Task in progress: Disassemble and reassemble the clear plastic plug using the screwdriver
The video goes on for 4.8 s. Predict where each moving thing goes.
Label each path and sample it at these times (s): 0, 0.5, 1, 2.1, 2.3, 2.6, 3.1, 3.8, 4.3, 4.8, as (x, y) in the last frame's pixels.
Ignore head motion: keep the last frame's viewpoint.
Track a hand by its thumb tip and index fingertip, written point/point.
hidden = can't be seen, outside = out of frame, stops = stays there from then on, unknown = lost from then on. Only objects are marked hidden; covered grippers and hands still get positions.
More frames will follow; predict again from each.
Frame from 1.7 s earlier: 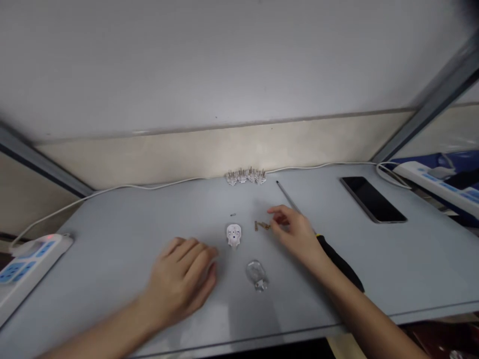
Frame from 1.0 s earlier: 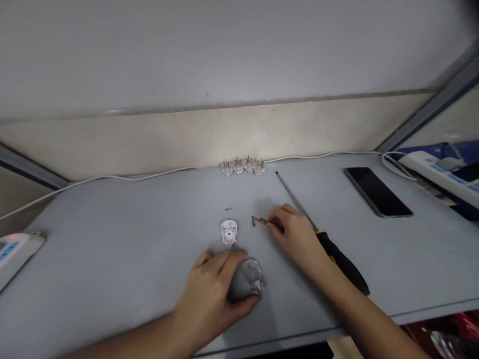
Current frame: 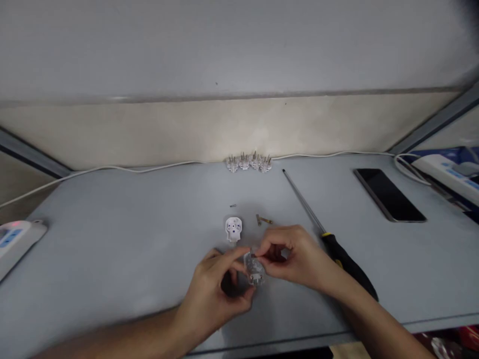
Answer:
clear plastic plug cover: (254, 269) (254, 270) (255, 273) (254, 267) (253, 268) (252, 266) (255, 262) (247, 253) (244, 251) (241, 250)
brass plug pin: (254, 255) (256, 257) (250, 259) hidden hidden hidden (252, 250) (245, 241) (242, 240) (237, 240)
brass plug pin: (266, 220) (266, 220) (266, 220) (253, 260) (250, 261) (249, 259) (249, 261) (243, 254) (240, 251) (237, 251)
brass plug pin: (258, 219) (258, 219) (258, 219) (258, 219) (258, 219) (258, 219) (258, 219) (261, 241) (253, 245) (247, 246)
left hand: (244, 281)/(253, 251) (243, 285)/(254, 255) (246, 285)/(252, 252) (248, 284)/(253, 248) (247, 283)/(252, 246) (246, 283)/(252, 246) (247, 282)/(251, 247) (244, 272)/(242, 238) (243, 270)/(239, 237) (241, 267)/(235, 238)
right hand: (261, 260)/(261, 263) (267, 260)/(264, 263) (256, 264)/(251, 263) (260, 263)/(255, 263) (260, 263)/(254, 265) (258, 265)/(253, 269) (269, 232)/(255, 220) (270, 246)/(263, 242) (259, 250)/(251, 248) (257, 252)/(245, 250)

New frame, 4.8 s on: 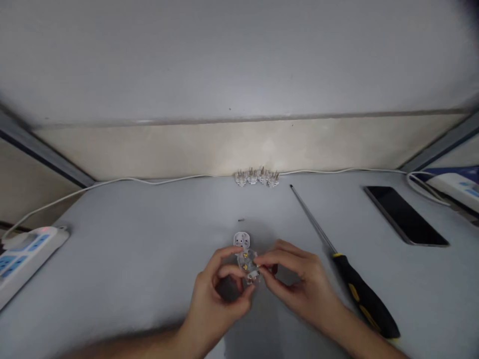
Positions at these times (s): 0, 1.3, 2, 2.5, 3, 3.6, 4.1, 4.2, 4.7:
clear plastic plug cover: (249, 266) (262, 246) (256, 262) (258, 268) (256, 274) (264, 271) (265, 278) stops
white plug housing: (242, 240) (242, 246) (247, 260) (250, 266) (251, 275) (265, 273) (264, 280) (268, 283) (267, 282)
left hand: (250, 284)/(244, 253) (236, 251)/(247, 234) (253, 265)/(254, 245) (255, 274)/(254, 248) (259, 286)/(255, 254) (258, 286)/(265, 260) (258, 293)/(263, 263) (261, 293)/(266, 265) (263, 293)/(270, 269)
right hand: (266, 270)/(254, 267) (268, 248)/(260, 236) (261, 264)/(260, 252) (256, 272)/(259, 260) (253, 281)/(255, 267) (246, 278)/(252, 255) (264, 279)/(263, 264) (267, 291)/(263, 271) (270, 299)/(263, 271)

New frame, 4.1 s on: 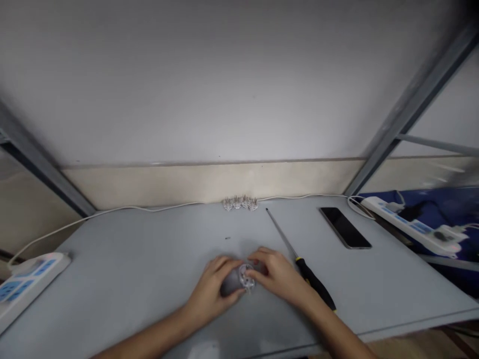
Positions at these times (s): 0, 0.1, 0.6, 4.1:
left hand: (242, 290)/(246, 265) (244, 289)/(247, 267) (246, 288)/(250, 269) (261, 302)/(254, 271)
right hand: (245, 274)/(246, 267) (248, 283)/(245, 272) (250, 291)/(245, 272) unknown

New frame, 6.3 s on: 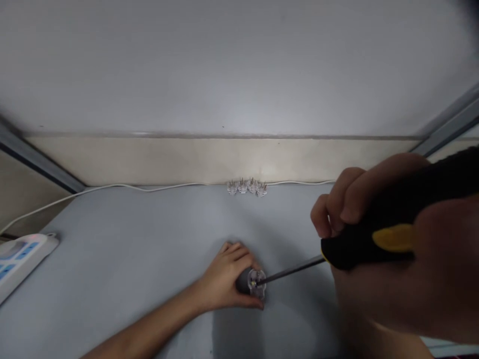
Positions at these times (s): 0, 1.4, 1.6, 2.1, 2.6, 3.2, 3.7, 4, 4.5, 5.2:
clear plastic plug cover: (257, 284) (256, 285) (256, 289) (252, 277) stops
white plug housing: (255, 285) (254, 286) (254, 290) (250, 278) stops
black and yellow screwdriver: hidden hidden (311, 266) (309, 247) (316, 234) (308, 225) (304, 221) (300, 223) (306, 226) (302, 224)
left hand: (267, 312)/(259, 275) (267, 317)/(258, 277) (266, 320)/(257, 279) (259, 303)/(251, 271) (258, 295)/(252, 265) (253, 299)/(253, 263) stops

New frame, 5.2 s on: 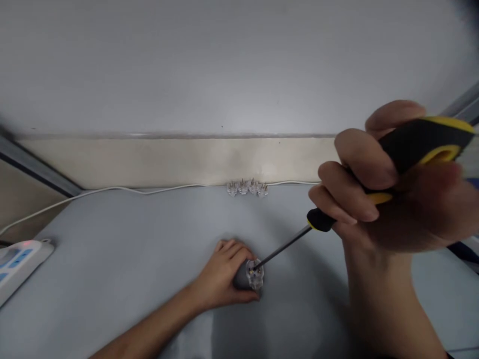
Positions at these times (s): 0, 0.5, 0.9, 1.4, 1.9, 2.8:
black and yellow screwdriver: (317, 221) (314, 221) (311, 221) (309, 225) (304, 228) (320, 223)

